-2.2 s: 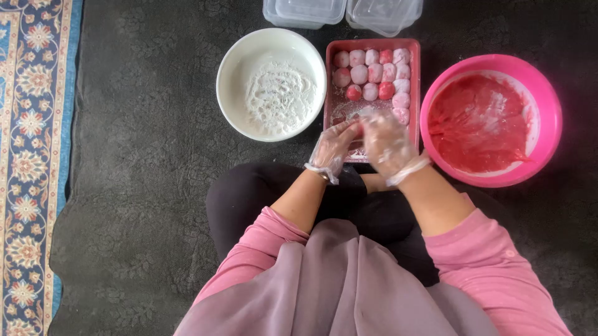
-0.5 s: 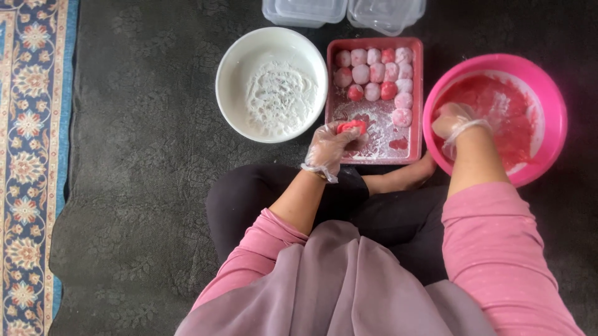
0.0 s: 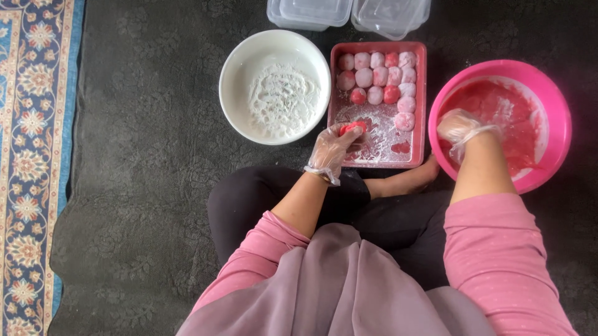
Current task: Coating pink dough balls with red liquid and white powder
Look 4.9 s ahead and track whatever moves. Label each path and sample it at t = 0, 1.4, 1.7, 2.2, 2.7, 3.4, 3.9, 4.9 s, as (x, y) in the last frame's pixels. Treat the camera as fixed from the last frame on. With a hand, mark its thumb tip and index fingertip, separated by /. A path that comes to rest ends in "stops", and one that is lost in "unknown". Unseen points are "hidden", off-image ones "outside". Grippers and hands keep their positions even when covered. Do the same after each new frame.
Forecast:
piece of red-pink dough: (353, 128) (360, 123) (362, 123) (359, 127) (360, 127) (370, 138) (365, 149) (371, 127)
left hand: (365, 127)/(361, 127) (360, 120)/(361, 121) (364, 122)/(362, 121) (355, 122)/(360, 120) (353, 120)/(368, 124) (375, 132)/(378, 131) (364, 146)/(369, 144) (350, 125)/(352, 128)
right hand: (441, 135)/(437, 138) (445, 121)/(446, 128) (450, 128)/(457, 119) (431, 134)/(440, 137) (466, 107)/(455, 112) (369, 141)/(365, 105) (357, 159)/(356, 133) (395, 123)/(397, 116)

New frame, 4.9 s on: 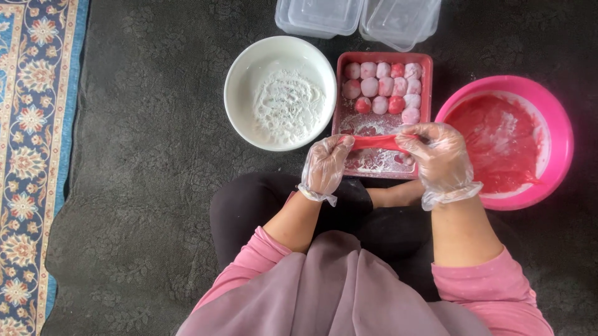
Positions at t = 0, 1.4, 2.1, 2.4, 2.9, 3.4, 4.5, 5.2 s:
piece of red-pink dough: (376, 142) (354, 153) (375, 146) (367, 146) (368, 153) (369, 159) (356, 145) (370, 155)
left hand: (354, 139)/(357, 142) (370, 154)/(372, 154) (360, 141)/(364, 140) (371, 146)/(374, 135) (367, 152)/(369, 151) (374, 160)/(374, 157) (371, 150)/(367, 137) (368, 158)/(370, 154)
right hand: (399, 138)/(402, 132) (362, 160)/(362, 150) (396, 139)/(394, 136) (372, 155)/(368, 133) (363, 158)/(365, 129) (378, 161)/(364, 154) (375, 165)/(370, 130) (371, 160)/(371, 154)

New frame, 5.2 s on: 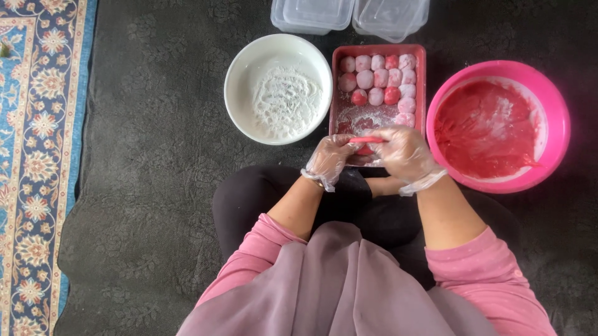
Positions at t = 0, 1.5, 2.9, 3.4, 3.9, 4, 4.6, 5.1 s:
piece of red-pink dough: (366, 140) (352, 142) (349, 130) (359, 145) (370, 136) (370, 132) (348, 125) (349, 135)
left hand: (365, 144)/(367, 141) (364, 147)/(368, 147) (361, 136)/(355, 122) (367, 143)/(367, 144) (356, 133)/(356, 130) (353, 129)/(354, 126) (366, 138)/(355, 118) (360, 131)/(361, 125)
right hand: (368, 145)/(367, 138) (360, 155)/(348, 131) (364, 160)/(353, 118) (363, 149)/(352, 138) (380, 146)/(374, 127) (385, 144)/(381, 124) (352, 165)/(346, 121) (349, 157)/(341, 121)

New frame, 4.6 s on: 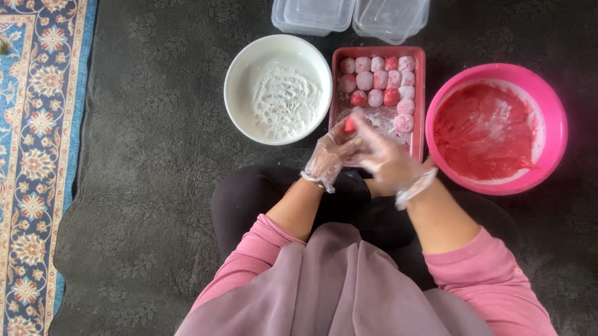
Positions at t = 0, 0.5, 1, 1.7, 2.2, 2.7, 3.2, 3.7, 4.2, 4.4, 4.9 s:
piece of red-pink dough: (349, 125) (351, 135) (361, 139) (376, 128) (359, 135) (365, 142) (374, 137) (351, 132) (357, 140) (362, 142) (353, 130)
left hand: (367, 137)/(357, 118) (361, 131)/(362, 126) (360, 138)/(359, 134) (360, 133)/(360, 128) (362, 137)/(362, 129) (365, 143)/(366, 141) (362, 137)/(361, 135) (356, 141)/(355, 129) (367, 144)/(367, 138) (367, 143)/(365, 138) (353, 131)/(354, 128)
right hand: (353, 165)/(348, 120) (350, 156)/(343, 121) (372, 143)/(365, 132) (385, 124)/(382, 116) (370, 141)/(371, 117) (359, 145)/(358, 135) (381, 139)/(382, 126) (359, 152)/(347, 127) (353, 145)/(351, 134) (365, 143)/(362, 139) (379, 134)/(384, 109)

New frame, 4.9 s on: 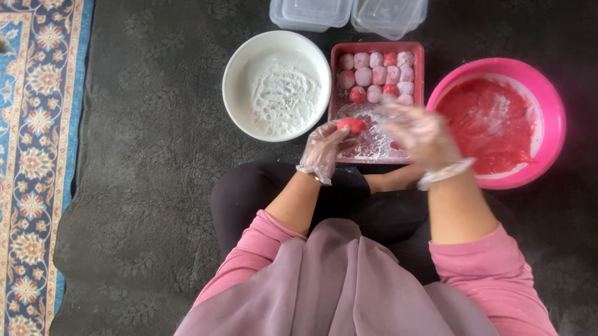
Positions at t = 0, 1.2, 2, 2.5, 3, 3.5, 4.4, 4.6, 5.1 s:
piece of red-pink dough: (351, 125) (371, 130) (350, 132) (362, 138) (376, 132) (364, 131) (362, 139) (366, 136) (373, 127)
left hand: (351, 126)/(352, 123) (368, 145)/(365, 132) (352, 123)/(352, 124) (367, 144)/(361, 138) (357, 136)/(352, 136) (362, 129)/(362, 122) (366, 140)/(364, 134) (360, 137)/(357, 133) (352, 125)/(347, 125)
right hand: (377, 128)/(382, 103) (378, 131)/(378, 122) (345, 141)/(350, 119) (359, 138)/(359, 133) (385, 130)/(389, 126) (358, 136)/(355, 129) (360, 142)/(355, 129) (373, 141)/(369, 129) (390, 130)/(391, 117)

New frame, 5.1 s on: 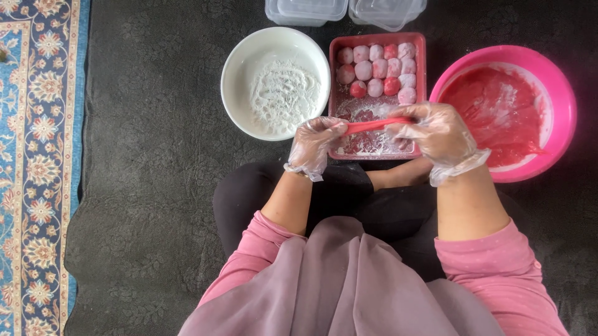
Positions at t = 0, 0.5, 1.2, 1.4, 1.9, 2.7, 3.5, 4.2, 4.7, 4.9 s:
piece of red-pink dough: (373, 125) (374, 120) (361, 143) (360, 136) (373, 126) (361, 121) (356, 130) (352, 128) (355, 134) (358, 137)
left hand: (351, 124)/(346, 124) (357, 126)/(359, 121) (361, 140)/(360, 133) (360, 140)/(358, 132) (351, 127)/(347, 124) (359, 130)/(356, 123) (356, 131)/(345, 106) (351, 123)/(350, 115) (366, 134)/(360, 131) (368, 136)/(363, 133)
right hand: (390, 128)/(392, 114) (371, 121)/(367, 102) (352, 150)/(339, 123) (358, 142)/(349, 132) (389, 131)/(387, 114) (366, 134)/(364, 103) (360, 137)/(357, 128) (371, 122)/(376, 101) (351, 138)/(348, 126) (354, 137)/(346, 131)

